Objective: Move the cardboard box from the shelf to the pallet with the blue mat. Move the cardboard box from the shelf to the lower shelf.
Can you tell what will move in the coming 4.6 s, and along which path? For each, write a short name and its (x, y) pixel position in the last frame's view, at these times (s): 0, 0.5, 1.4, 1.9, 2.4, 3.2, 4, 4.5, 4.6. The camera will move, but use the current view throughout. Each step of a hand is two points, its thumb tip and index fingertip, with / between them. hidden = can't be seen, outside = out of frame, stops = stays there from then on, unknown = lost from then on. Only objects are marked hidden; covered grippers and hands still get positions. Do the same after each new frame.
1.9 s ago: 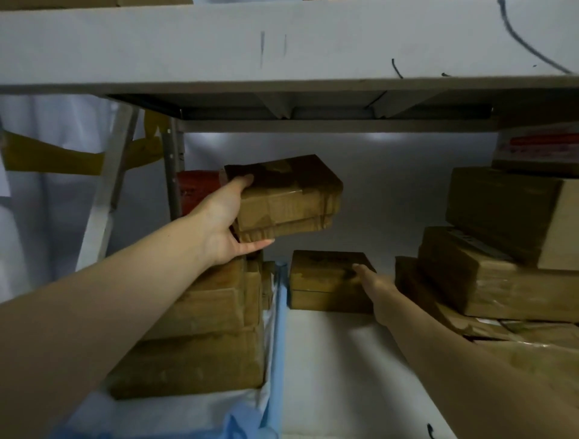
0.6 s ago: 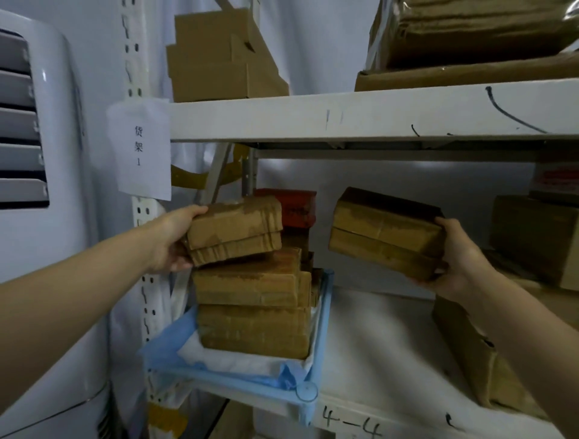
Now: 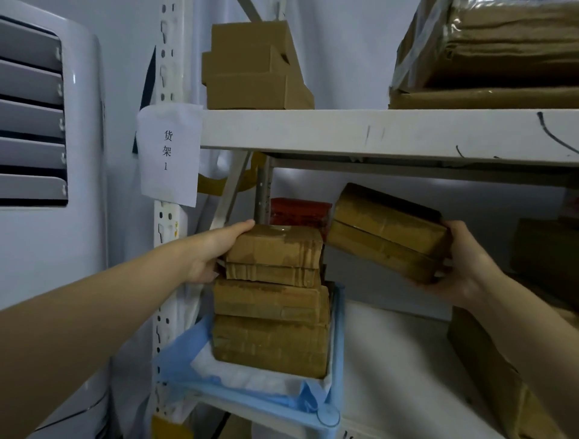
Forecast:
flat brown cardboard box: (389, 233) (381, 202) (302, 204) (288, 205) stops
small box with red and white tape: (570, 204) (570, 204) (570, 204) (570, 204) (570, 204) (570, 204) outside (573, 211) (565, 211)
left hand: (259, 218)/(254, 246) (248, 222)/(248, 241) (215, 203)/(253, 226) (216, 197)/(249, 213) (203, 195)/(226, 202) (495, 286)/(506, 288) outside/(552, 228) outside outside/(573, 196)
right hand: (434, 220)/(423, 231) (419, 173)/(412, 188) (330, 155)/(326, 184) (313, 190)/(305, 209) (334, 212)/(331, 229) outside outside outside outside

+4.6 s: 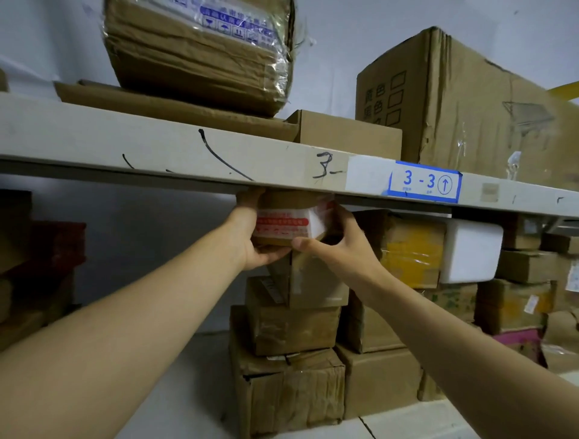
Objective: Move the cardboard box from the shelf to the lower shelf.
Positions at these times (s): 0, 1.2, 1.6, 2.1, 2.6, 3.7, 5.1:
small box with red and white tape: (291, 220) (97, 341) outside hidden hidden outside outside
long box with blue-marked label: (308, 281) (261, 292) outside outside outside outside hidden
left hand: (272, 187)/(277, 209) (71, 337)/(84, 349) unknown
right hand: (287, 239)/(324, 203) (290, 335)/(341, 253) outside/(306, 360) unknown

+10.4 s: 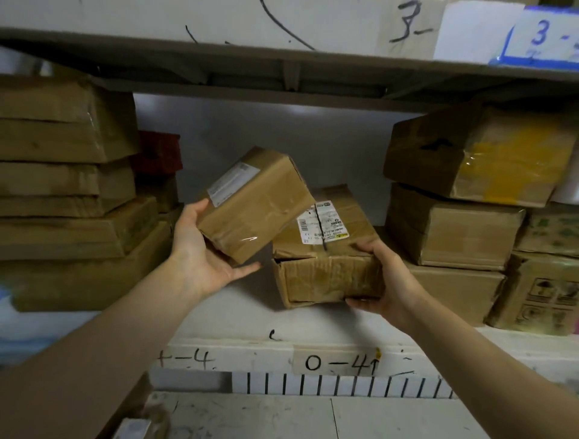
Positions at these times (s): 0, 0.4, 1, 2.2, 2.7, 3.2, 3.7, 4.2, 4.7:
brown box with white label: (253, 205) (210, 256) outside outside outside outside outside outside outside
worn box with split label: (325, 249) (335, 288) outside outside outside outside stops
left hand: (209, 200)/(226, 211) (163, 286)/(194, 276) unknown
right hand: (356, 245)/(351, 252) (388, 288)/(368, 286) outside outside outside outside outside outside outside

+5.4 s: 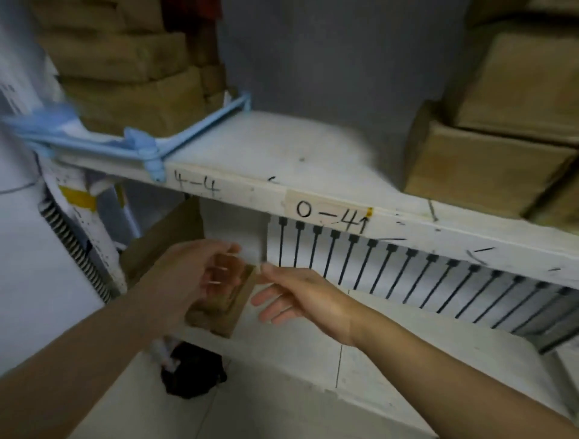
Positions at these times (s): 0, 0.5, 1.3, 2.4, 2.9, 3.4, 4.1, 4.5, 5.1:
box with yellow tape: hidden outside outside outside (359, 15) (365, 57) (364, 45) (333, 35) (177, 86)
plain brown cardboard box: (516, 81) (516, 81) (516, 81) (516, 81) (534, 67) (515, 84) (500, 82) (481, 55) (385, 83)
left hand: (229, 247)/(240, 254) (402, 40)/(409, 63) outside outside outside/(323, 16) (323, 28)/(341, 61) (314, 39)/(349, 47) (268, 38)/(304, 45) (67, 103)/(150, 103)
right hand: (261, 267)/(254, 284) outside/(559, 83) outside outside outside outside outside (551, 5)/(529, 45) (463, 30)/(428, 64)

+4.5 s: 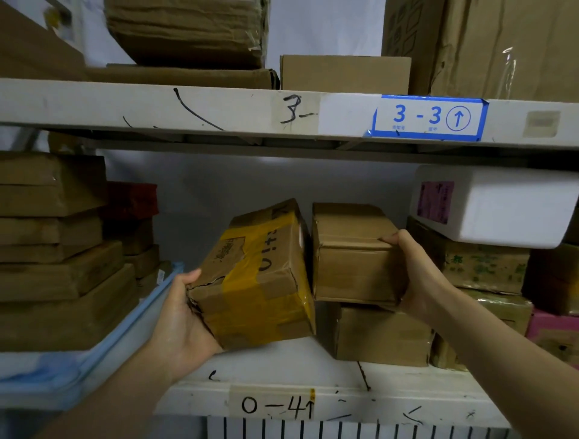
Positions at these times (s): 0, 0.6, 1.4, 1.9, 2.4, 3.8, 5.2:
box with yellow tape: (256, 276) (130, 390) outside outside outside outside outside
plain brown cardboard box: (356, 253) (300, 289) outside outside outside outside hidden
left hand: (205, 269)/(234, 265) outside/(90, 374) unknown
right hand: (382, 239)/(380, 253) (339, 273)/(325, 284) outside outside outside outside outside

